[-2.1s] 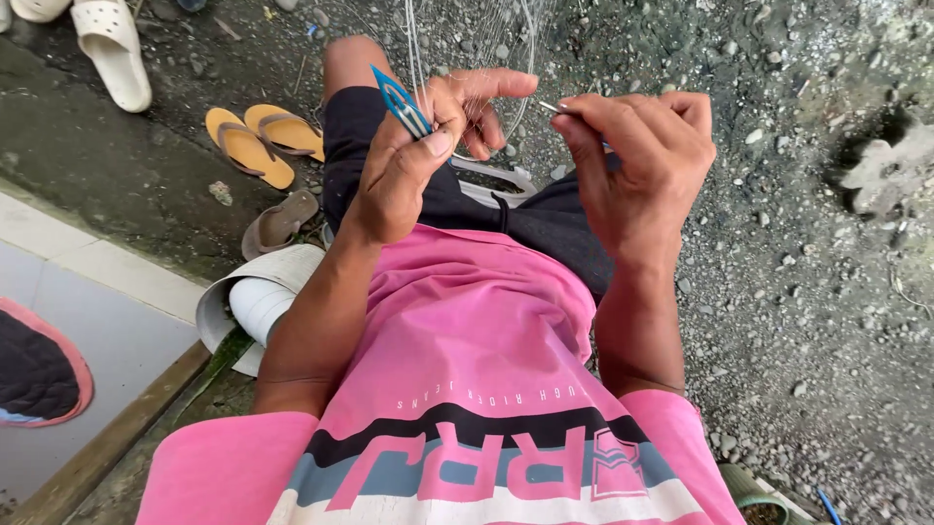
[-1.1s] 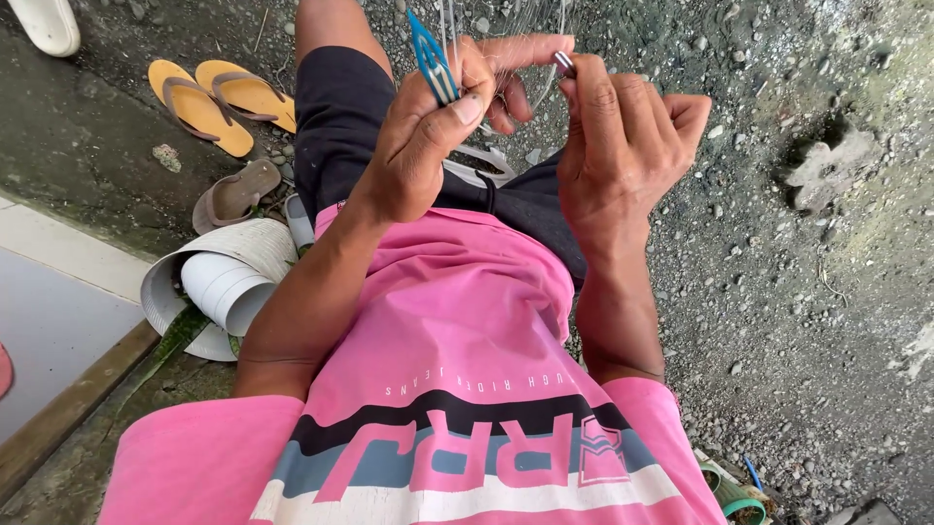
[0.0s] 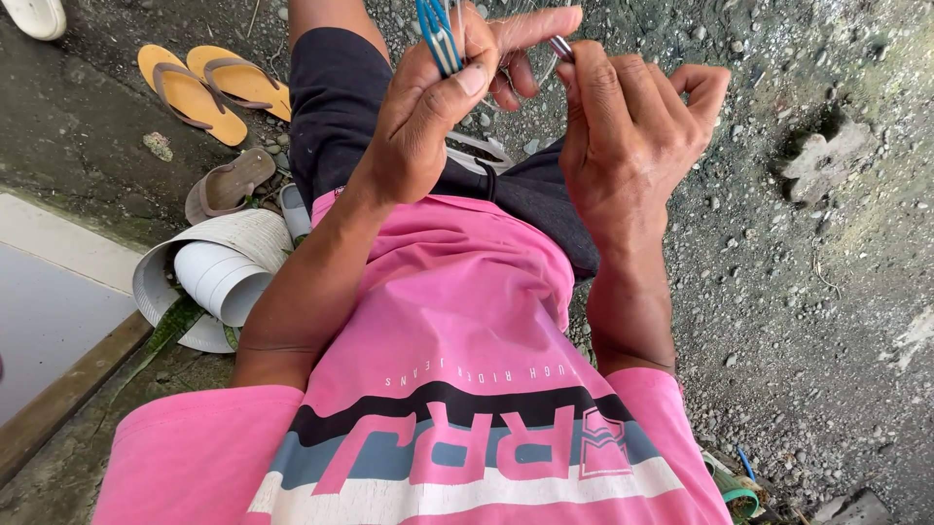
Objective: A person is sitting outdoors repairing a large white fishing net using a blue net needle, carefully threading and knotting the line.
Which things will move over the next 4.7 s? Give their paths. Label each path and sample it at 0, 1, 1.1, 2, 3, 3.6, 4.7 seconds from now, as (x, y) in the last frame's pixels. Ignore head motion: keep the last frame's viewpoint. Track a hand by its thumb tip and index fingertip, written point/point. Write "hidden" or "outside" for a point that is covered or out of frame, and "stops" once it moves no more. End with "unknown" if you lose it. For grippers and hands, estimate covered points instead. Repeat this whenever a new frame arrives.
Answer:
blue net needle: (439, 35) outside outside outside hidden outside (634, 6)
white fishing net: (504, 12) outside outside outside outside outside outside
left hand: (482, 73)/(477, 93) outside outside outside outside outside outside
right hand: (572, 56)/(573, 61) (440, 139)/(431, 124) (438, 146)/(424, 134) (421, 173)/(416, 128) (587, 1)/outside outside outside/(606, 27)

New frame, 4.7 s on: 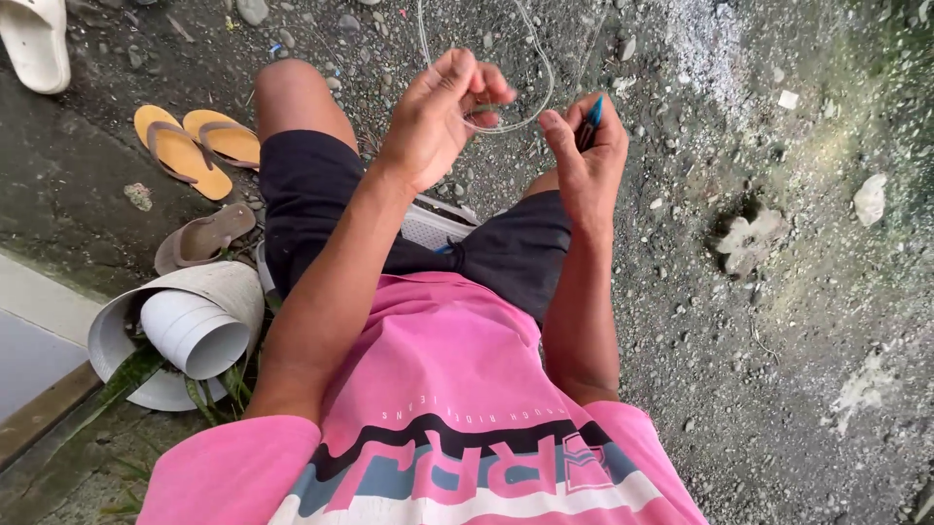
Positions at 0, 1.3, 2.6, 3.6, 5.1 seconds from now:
blue net needle: (590, 124) (559, 135) (510, 147) (557, 130) (594, 173)
white fishing net: (504, 36) (492, 45) (488, 40) (486, 62) (494, 147)
left hand: (470, 64)/(478, 94) (477, 155)/(452, 134) (520, 146)/(476, 139) (503, 132)/(458, 132) (491, 132)/(474, 142)
right hand: (545, 113)/(570, 137) (527, 126)/(537, 143) (500, 169)/(502, 179) (560, 137)/(554, 111) (549, 180)/(541, 168)

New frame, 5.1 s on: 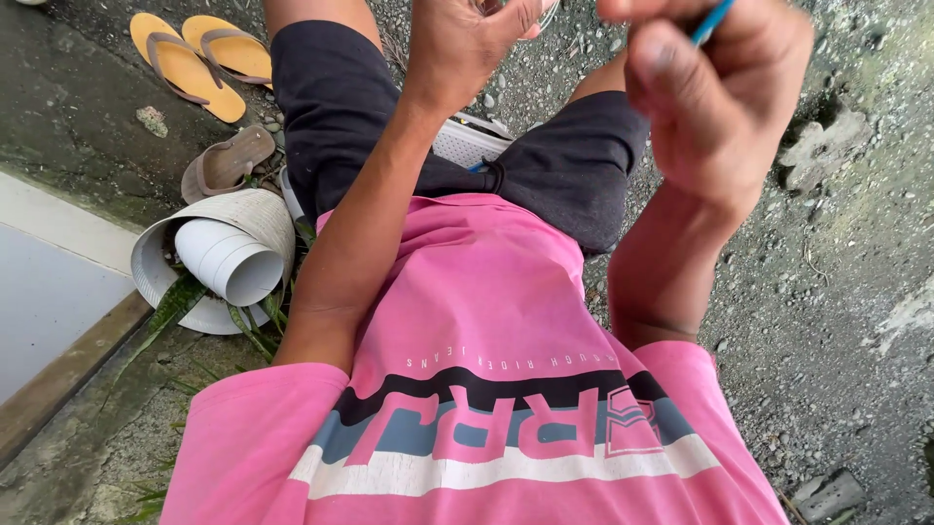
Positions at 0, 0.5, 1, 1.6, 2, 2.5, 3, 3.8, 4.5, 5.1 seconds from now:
blue net needle: (711, 22) hidden hidden outside outside outside outside outside outside outside
white fishing net: (549, 15) outside outside outside outside outside outside outside outside outside
left hand: outside/(524, 8) outside outside outside/(484, 5) outside outside outside outside outside outside

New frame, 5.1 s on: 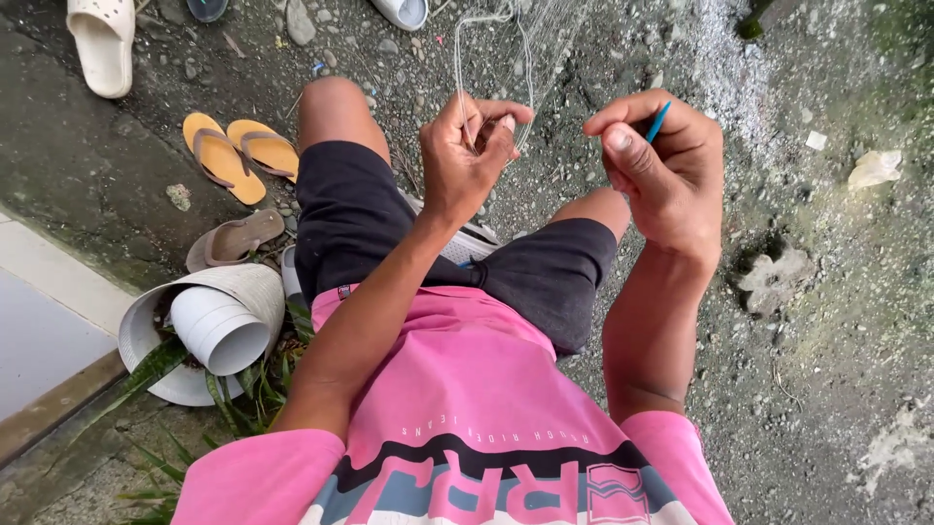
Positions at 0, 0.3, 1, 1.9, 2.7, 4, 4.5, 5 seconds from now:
blue net needle: (657, 124) (667, 131) (614, 229) (564, 136) (558, 141) (576, 304) (653, 240) (663, 146)
white fishing net: (518, 36) (519, 37) (518, 37) (515, 64) (510, 78) (493, 110) (516, 40) (578, 23)
left hand: (501, 123)/(480, 142) (499, 113)/(472, 139) (484, 110)/(465, 139) (511, 125)/(492, 127) (509, 121)/(476, 140) (511, 141)/(467, 161) (484, 90)/(457, 84) (562, 143)/(515, 147)
right hand: (610, 131)/(593, 127) (619, 137)/(602, 132) (569, 222)/(566, 214) (523, 125)/(522, 121) (524, 131)/(521, 131) (528, 280)/(511, 265) (614, 237)/(605, 230) (672, 152)/(666, 139)

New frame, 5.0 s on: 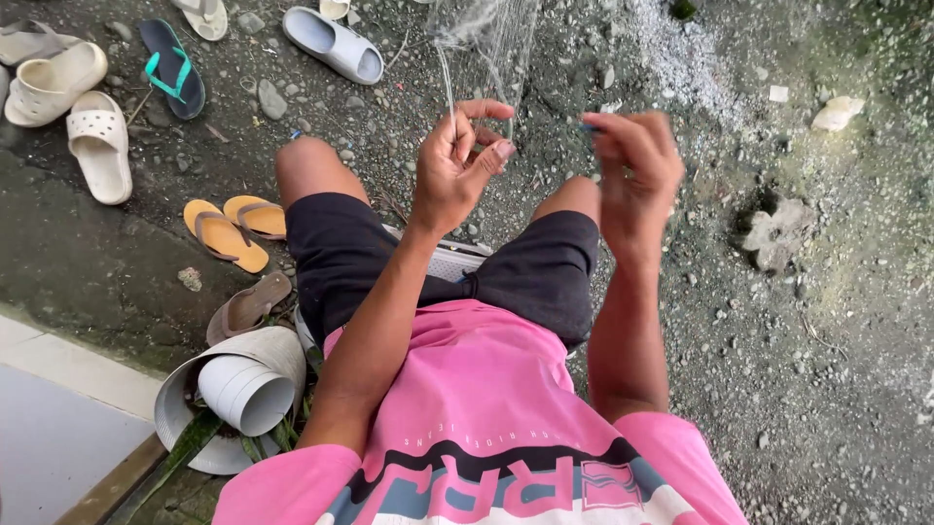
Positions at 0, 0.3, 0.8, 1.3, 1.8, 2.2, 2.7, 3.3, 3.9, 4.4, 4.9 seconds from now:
blue net needle: (593, 128) (514, 148) (501, 134) (487, 118) (484, 136) (492, 139) (536, 112) (575, 179) (594, 185) (589, 159) (484, 151)
white fishing net: (489, 44) (484, 65) (476, 66) (444, 64) (425, 77) (438, 83) (434, 90) (419, 106) (414, 110) (433, 91) (429, 74)
left hand: (504, 146)/(464, 159) (497, 168)/(459, 182) (484, 159)/(452, 168) (440, 206)/(422, 157) (455, 205)/(417, 171) (439, 218)/(424, 171) (444, 148)/(412, 165) (413, 145)/(400, 170) (413, 142)/(399, 166) (447, 142)/(413, 170) (403, 152)/(414, 162)
right hand: (603, 131)/(594, 121) (509, 138)/(515, 139) (448, 222)/(454, 197) (484, 112)/(483, 112) (470, 151)/(474, 138) (478, 161)/(478, 140) (503, 150)/(524, 111) (528, 191)/(527, 184) (548, 190)/(544, 183) (533, 167)/(510, 155) (495, 151)/(473, 158)

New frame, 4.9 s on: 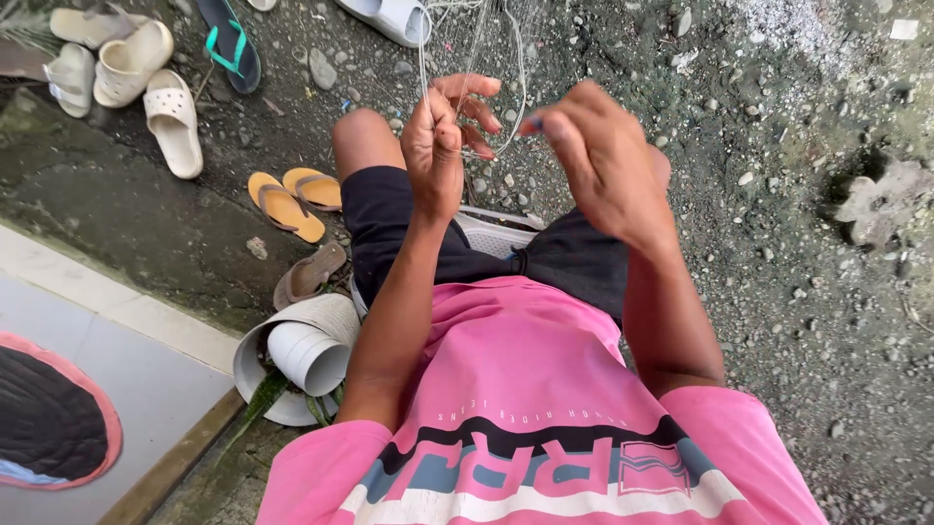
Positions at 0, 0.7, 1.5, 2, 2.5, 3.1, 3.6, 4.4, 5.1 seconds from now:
blue net needle: (534, 124) (528, 103) (576, 19) (688, 24) (559, 88) (641, 121) (619, 125) (547, 56) (542, 59)
white fishing net: (474, 36) (503, 8) (490, 3) (497, 28) outside (580, 1) (546, 39) (519, 7) (507, 3)
left hand: (446, 128)/(459, 136) (405, 94)/(461, 128) (515, 102)/(470, 126) (513, 101)/(469, 129) (489, 63)/(502, 92) (535, 53)/(541, 80) (547, 131)/(522, 116) (521, 107)/(498, 96) (514, 114)/(494, 99)
right hand: (547, 126)/(522, 131) (516, 87)/(527, 86) (543, 60)/(549, 22) (621, 40)/(592, 36) (540, 74)/(526, 72) (599, 102)/(608, 99) (594, 120)/(602, 106) (554, 60)/(552, 46) (552, 65)/(549, 44)

